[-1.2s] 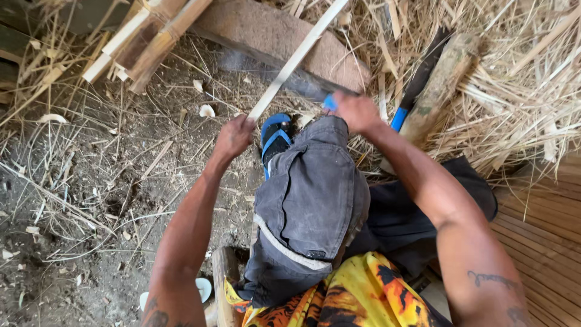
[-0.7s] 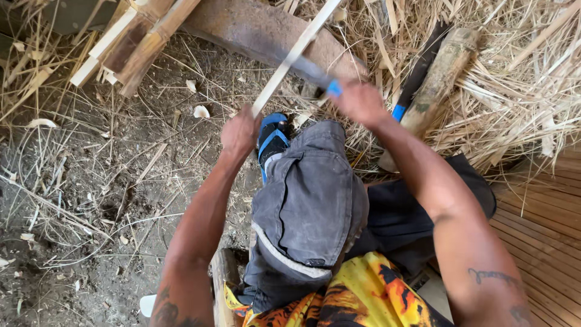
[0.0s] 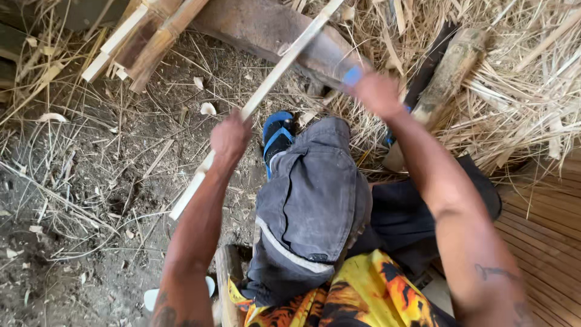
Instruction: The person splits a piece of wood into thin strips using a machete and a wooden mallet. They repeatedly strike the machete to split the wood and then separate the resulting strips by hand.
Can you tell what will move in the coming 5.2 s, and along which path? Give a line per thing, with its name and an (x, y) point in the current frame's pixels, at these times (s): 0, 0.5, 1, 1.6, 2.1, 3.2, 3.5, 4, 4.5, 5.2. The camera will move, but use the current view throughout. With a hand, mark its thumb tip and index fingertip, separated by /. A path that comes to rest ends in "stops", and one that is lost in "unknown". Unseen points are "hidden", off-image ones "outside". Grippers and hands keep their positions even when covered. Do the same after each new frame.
machete with blue handle: (325, 53) (326, 58) (303, 76) (281, 101) (297, 94) (298, 111) (301, 81) (337, 48) (328, 62) (291, 110)
long pale bamboo slat: (259, 98) (250, 108) (244, 126) (230, 143) (224, 145) (230, 152) (228, 149) (225, 149) (227, 149) (228, 154)
thin bent bamboo shaving: hidden hidden hidden hidden hidden (252, 109) (243, 103) (216, 114) (199, 148) (206, 137)
left hand: (254, 119)/(240, 118) (241, 129)/(224, 127) (245, 134)/(232, 133) (252, 123)/(243, 123) (244, 127)/(236, 135) (238, 139)/(237, 133) (243, 137)/(233, 141) (260, 119)/(247, 118) (247, 141)/(232, 136) (253, 130)/(242, 128)
right hand: (342, 95)/(360, 91) (345, 90)/(360, 81) (333, 93)/(348, 92) (326, 109)/(332, 97) (340, 96)/(356, 88) (342, 103)/(356, 94) (336, 100)/(349, 94) (352, 83)/(366, 81) (342, 91)/(356, 88) (332, 112)/(351, 109)

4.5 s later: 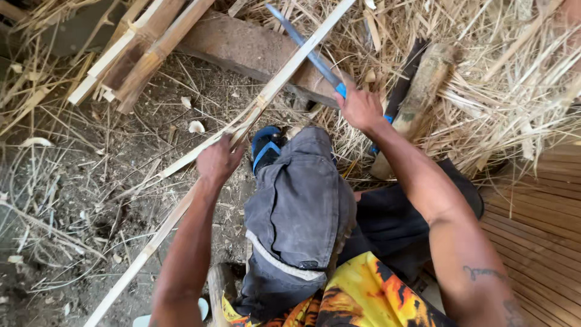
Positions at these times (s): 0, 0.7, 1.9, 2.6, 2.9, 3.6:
machete with blue handle: (320, 65) (285, 114) (287, 106) (331, 64) (316, 74) (341, 49)
long pale bamboo slat: (222, 154) (224, 160) (224, 160) (236, 164) (245, 161) (227, 164)
thin bent bamboo shaving: (195, 154) (201, 143) (223, 90) (191, 118) (190, 111) (179, 102)
left hand: (242, 146)/(227, 141) (248, 135)/(237, 133) (257, 125)/(246, 123) (246, 156)/(238, 166) (269, 121)/(267, 138) (230, 172)/(230, 173)
right hand: (334, 94)/(348, 91) (325, 115)/(343, 111) (334, 103)/(354, 96) (349, 96)/(365, 92) (333, 110)/(347, 104) (362, 92)/(377, 86)

